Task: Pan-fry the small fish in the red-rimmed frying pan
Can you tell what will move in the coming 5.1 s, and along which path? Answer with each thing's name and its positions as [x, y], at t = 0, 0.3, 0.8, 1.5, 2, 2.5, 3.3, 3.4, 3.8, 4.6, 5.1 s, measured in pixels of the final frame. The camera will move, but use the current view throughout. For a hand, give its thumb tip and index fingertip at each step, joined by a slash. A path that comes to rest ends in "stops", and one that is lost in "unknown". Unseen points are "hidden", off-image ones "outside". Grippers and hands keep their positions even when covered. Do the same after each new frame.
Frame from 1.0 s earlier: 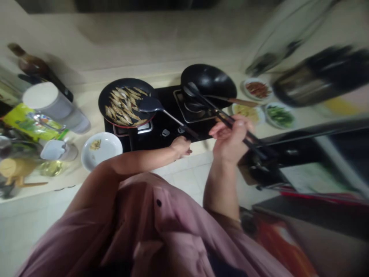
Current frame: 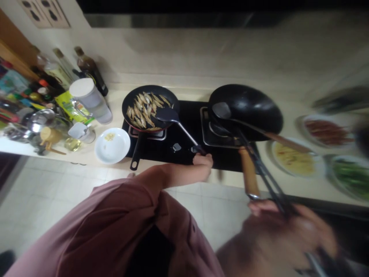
black chopsticks: [266, 175] [274, 181] [206, 132] [177, 131] [174, 130] [175, 128] [169, 139] [171, 139] [174, 129] [175, 128] [170, 132]
black spatula with steel shaft: [184, 131] [183, 132] [161, 115] [118, 118] [127, 117] [121, 116] stops
left hand: [211, 154]/[209, 155] [200, 158]/[198, 157] [162, 149]/[152, 148] [112, 152]/[108, 152] [119, 154]/[118, 152] [115, 153]/[114, 151] [115, 150]/[114, 148] stops

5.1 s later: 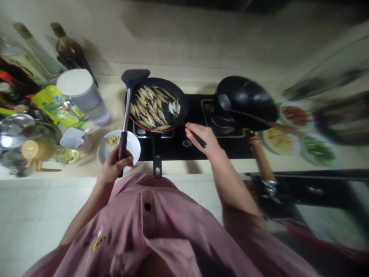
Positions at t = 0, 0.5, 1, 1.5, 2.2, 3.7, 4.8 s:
black chopsticks: [190, 131] [201, 131] [194, 123] [196, 131] [190, 119] [191, 108] [200, 119]
right hand: [186, 131]/[181, 130] [193, 129]/[189, 127] [188, 121]/[184, 121] [189, 129]/[185, 127] [185, 116]/[184, 117] [187, 102]/[185, 109] [196, 116]/[192, 116]

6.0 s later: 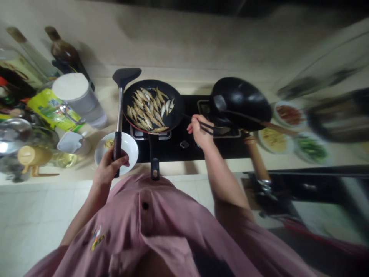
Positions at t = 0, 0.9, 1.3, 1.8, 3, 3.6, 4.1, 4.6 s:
black chopsticks: [195, 121] [203, 118] [192, 124] [193, 127] [194, 123] [191, 129] [191, 129] [186, 113]
small silvery fish: [163, 111] [163, 111] [163, 111] [163, 111] [170, 110] stops
right hand: [193, 118]/[189, 120] [201, 115]/[197, 118] [191, 123]/[187, 124] [189, 125]/[186, 124] [189, 122]/[185, 122] [186, 127]/[182, 126] [187, 125]/[184, 127] [181, 109]/[178, 110]

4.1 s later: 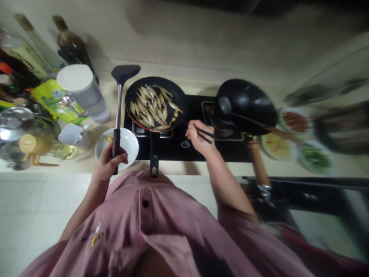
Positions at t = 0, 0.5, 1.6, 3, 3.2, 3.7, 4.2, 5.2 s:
black chopsticks: [194, 128] [189, 111] hidden [174, 102] [176, 101] [179, 107] [182, 110] [178, 114]
black spatula with steel shaft: [118, 111] [121, 111] [114, 113] [114, 115] [115, 115] [115, 114] [117, 114] [138, 119]
left hand: [128, 154]/[123, 153] [129, 154]/[125, 153] [126, 156]/[122, 153] [127, 156]/[122, 153] [127, 156]/[122, 153] [127, 156]/[123, 153] [128, 156]/[123, 154] [126, 146]/[123, 140]
right hand: [190, 124]/[187, 126] [185, 106]/[182, 108] unknown

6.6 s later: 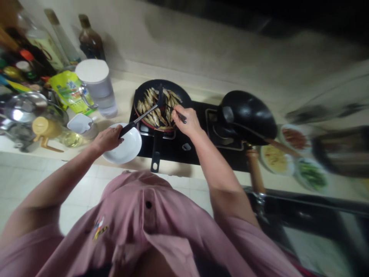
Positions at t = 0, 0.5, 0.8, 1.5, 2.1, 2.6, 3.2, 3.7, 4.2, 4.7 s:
black chopsticks: [177, 114] [176, 113] [176, 114] [178, 113] [181, 113] [178, 107] [190, 104] [194, 111] [190, 112] [183, 109]
black spatula with steel shaft: [142, 117] [140, 115] [145, 114] [144, 116] [143, 110] [133, 108] [131, 116] [137, 121] [145, 125] [144, 122]
left hand: [122, 138]/[120, 132] [118, 137]/[116, 130] [124, 136]/[123, 130] [123, 136]/[122, 130] [120, 134]/[118, 129] [121, 147]/[114, 145] [123, 156]/[116, 155] [127, 158]/[120, 156] [132, 157]/[126, 155] [132, 155]/[126, 153]
right hand: [173, 112]/[171, 115] [174, 113]/[172, 115] [174, 114]/[172, 117] [176, 113]/[175, 117] [178, 112]/[177, 116] [173, 107]/[172, 111] [193, 95]/[189, 102] [191, 106]/[187, 109] [188, 108]/[185, 112] [185, 110]/[182, 111]

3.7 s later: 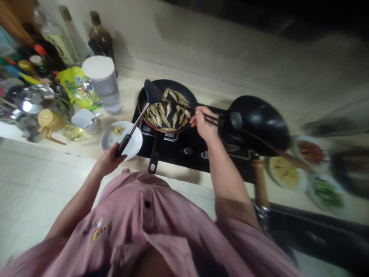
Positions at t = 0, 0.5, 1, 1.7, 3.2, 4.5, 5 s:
black chopsticks: [198, 113] [194, 114] [187, 110] [200, 119] [198, 138] [184, 140] [256, 190]
black spatula with steel shaft: [138, 119] [147, 124] [146, 122] [135, 117] [130, 116] [137, 110] [179, 132]
left hand: [126, 155]/[119, 154] [131, 155]/[125, 153] [131, 153]/[125, 151] [122, 157]/[114, 156] [117, 156]/[111, 153] [119, 148]/[116, 145] [145, 176]/[139, 169]
right hand: [195, 108]/[192, 111] [191, 110]/[189, 113] [189, 112]/[186, 113] [197, 112]/[192, 115] [195, 131]/[192, 129] [180, 134]/[177, 132] [258, 188]/[253, 174]

